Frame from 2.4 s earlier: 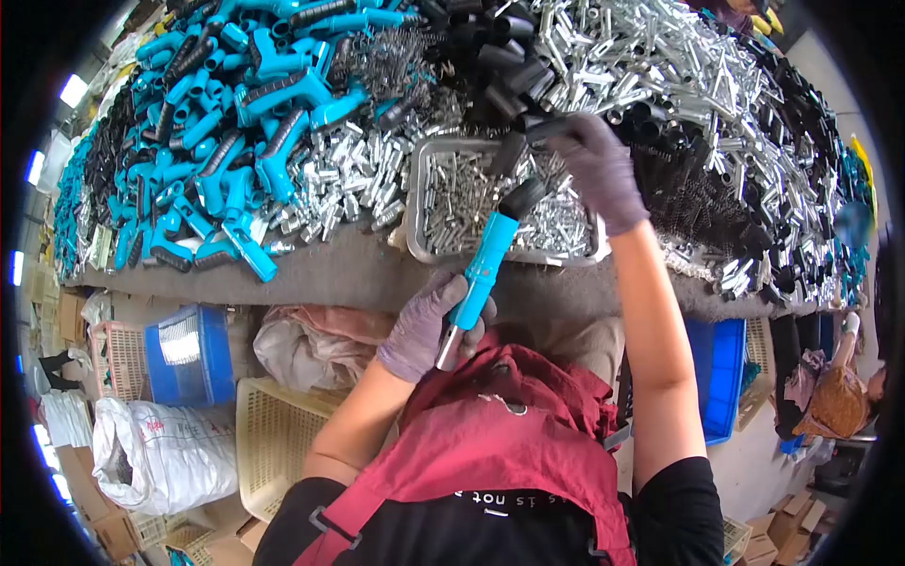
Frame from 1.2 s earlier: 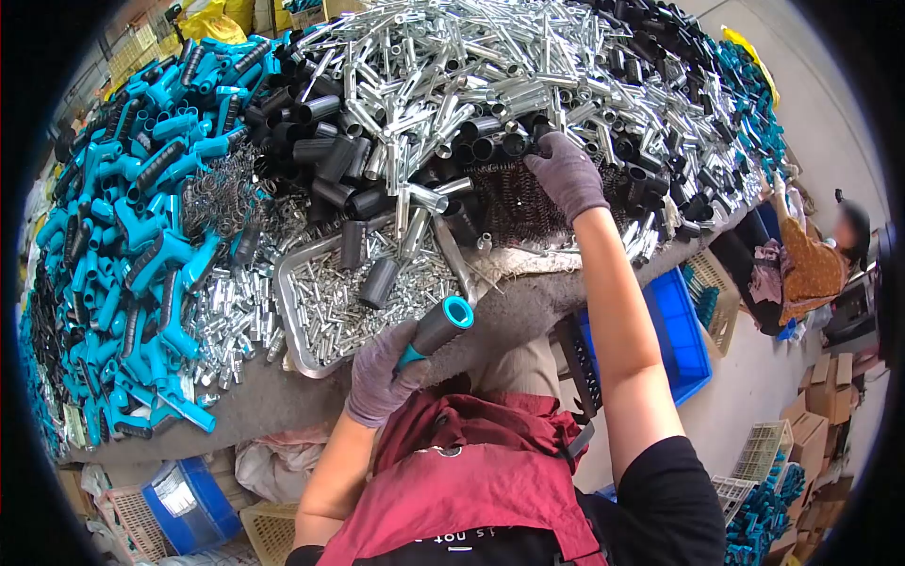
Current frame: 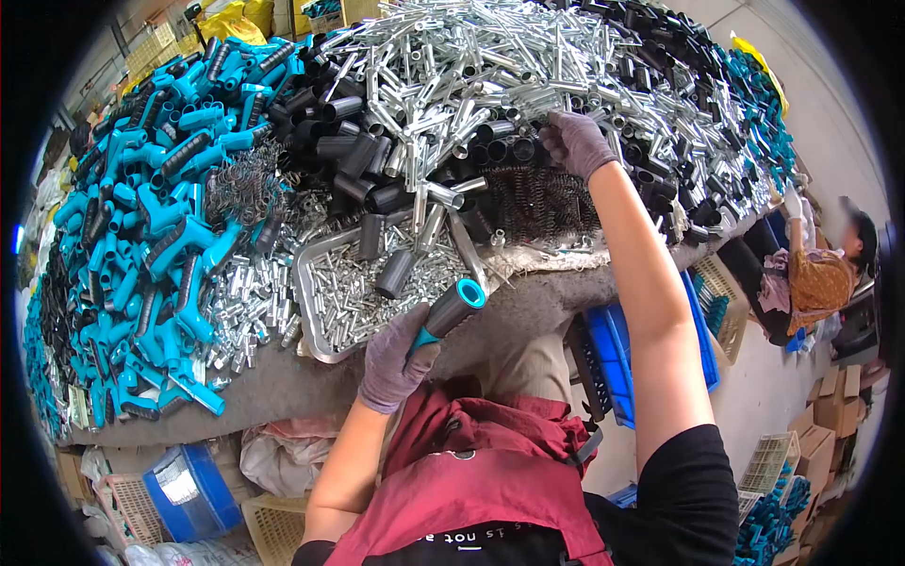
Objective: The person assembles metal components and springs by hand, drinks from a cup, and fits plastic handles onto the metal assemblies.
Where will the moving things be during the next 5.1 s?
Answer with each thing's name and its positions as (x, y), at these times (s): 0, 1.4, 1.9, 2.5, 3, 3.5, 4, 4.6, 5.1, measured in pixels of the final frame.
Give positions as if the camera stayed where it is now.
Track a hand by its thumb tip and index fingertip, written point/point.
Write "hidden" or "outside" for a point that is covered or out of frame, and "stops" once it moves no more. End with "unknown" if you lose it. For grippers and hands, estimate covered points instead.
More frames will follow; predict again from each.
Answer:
teal barrel with metal tube: (426, 337) (281, 367) (287, 359) (309, 357) (321, 361) (300, 388) (316, 385) (329, 398) (357, 441)
black plastic sleeve: (451, 310) (286, 349) (298, 332) (330, 336) (343, 345) (321, 373) (335, 369) (346, 383) (356, 415)
teal pistol-grip handle: (222, 248) (199, 242) (285, 142) (376, 272) (385, 318) (360, 354) (379, 343) (406, 371) (376, 355)
dark coil spring: hidden (292, 329) (310, 310) (350, 316) hidden hidden hidden hidden hidden
left hand: (441, 349)/(421, 306) (299, 357)/(273, 344) (310, 354)/(288, 334) (335, 363)/(309, 337) (342, 368)/(321, 343) (321, 379)/(300, 369) (333, 382)/(312, 370) (348, 401)/(333, 377) (430, 373)/(404, 351)
right hand: (544, 113)/(542, 123) (217, 261)/(195, 257) (263, 186)/(264, 148) (360, 316)/(331, 268) (382, 355)/(352, 317) (372, 386)/(362, 342) (389, 384)/(383, 338) (393, 376)/(392, 343) (421, 321)/(410, 319)

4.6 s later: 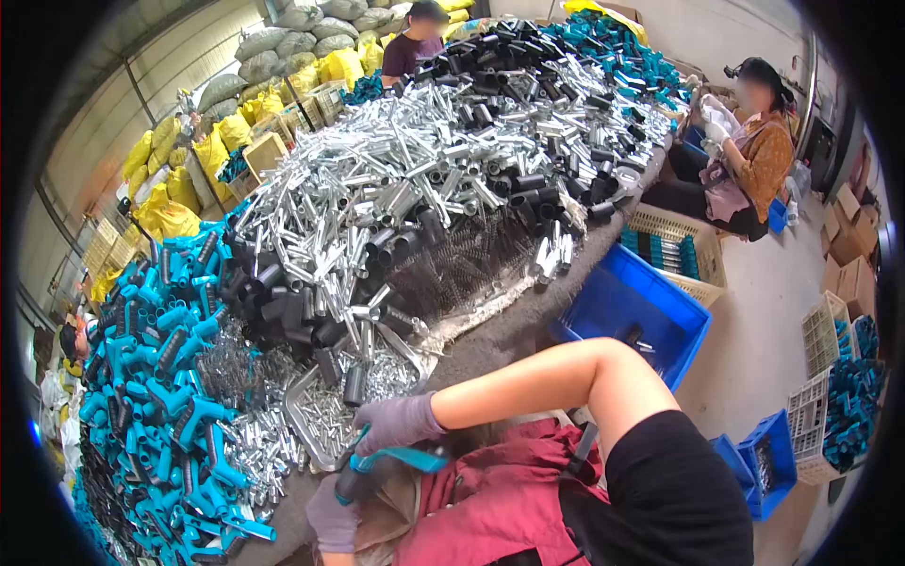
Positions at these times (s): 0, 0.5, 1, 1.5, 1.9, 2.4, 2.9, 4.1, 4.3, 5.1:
teal barrel with metal tube: (344, 495) (371, 519) (432, 502) (395, 484) (416, 502) (234, 542) (312, 501) (415, 437) (418, 438) (421, 443)
black plastic sleeve: (352, 480) (363, 499) (444, 484) (397, 464) (419, 483) (275, 549) hidden hidden hidden hidden
teal pistol-grip handle: (382, 453) (340, 445) (386, 454) (366, 434) (369, 453) (322, 552) (344, 521) (409, 483) (404, 484) (385, 490)
silver metal nozzle fitting: hidden hidden hidden hidden hidden hidden hidden (431, 386) (432, 392) (427, 410)
left hand: (359, 493)/(340, 479) (403, 448)/(381, 440) (446, 502)/(444, 482) (441, 472)/(433, 459) (463, 495)/(456, 478) (230, 553)/(231, 548) (324, 499)/(313, 486) (437, 433)/(420, 417) (439, 436)/(422, 421) (443, 440)/(426, 427)
right hand: (360, 457)/(359, 435) (348, 411)/(351, 413) (346, 430)/(331, 420) (380, 423)/(362, 413) (381, 456)/(352, 431) (313, 512)/(308, 505) (255, 437)/(256, 434) (433, 404)/(431, 381) (433, 406)/(427, 387) (436, 413)/(415, 397)

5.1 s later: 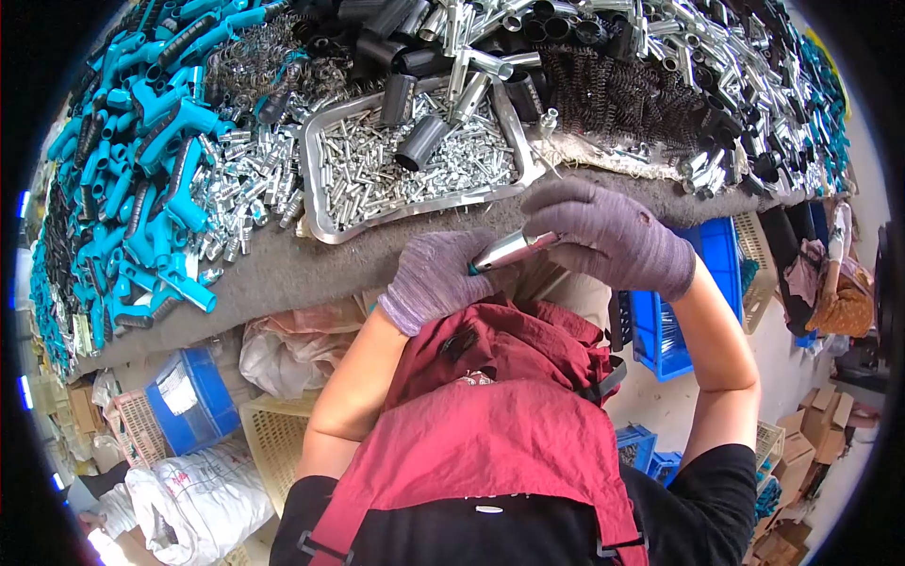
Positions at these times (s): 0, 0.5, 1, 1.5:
teal barrel with metal tube: (475, 266) (476, 272) (479, 278) (437, 322)
teal pistol-grip handle: (392, 308) (373, 305) (377, 306) (515, 346)
silver metal nozzle fitting: (539, 238) (546, 246) (547, 257) (335, 288)
left hand: (510, 281)/(492, 248) (507, 287)/(496, 259) (510, 290)/(495, 258) (448, 307)/(441, 303)
right hand: (547, 250)/(534, 211) (559, 231)/(559, 206) (548, 272)/(549, 242) (523, 377)/(512, 306)

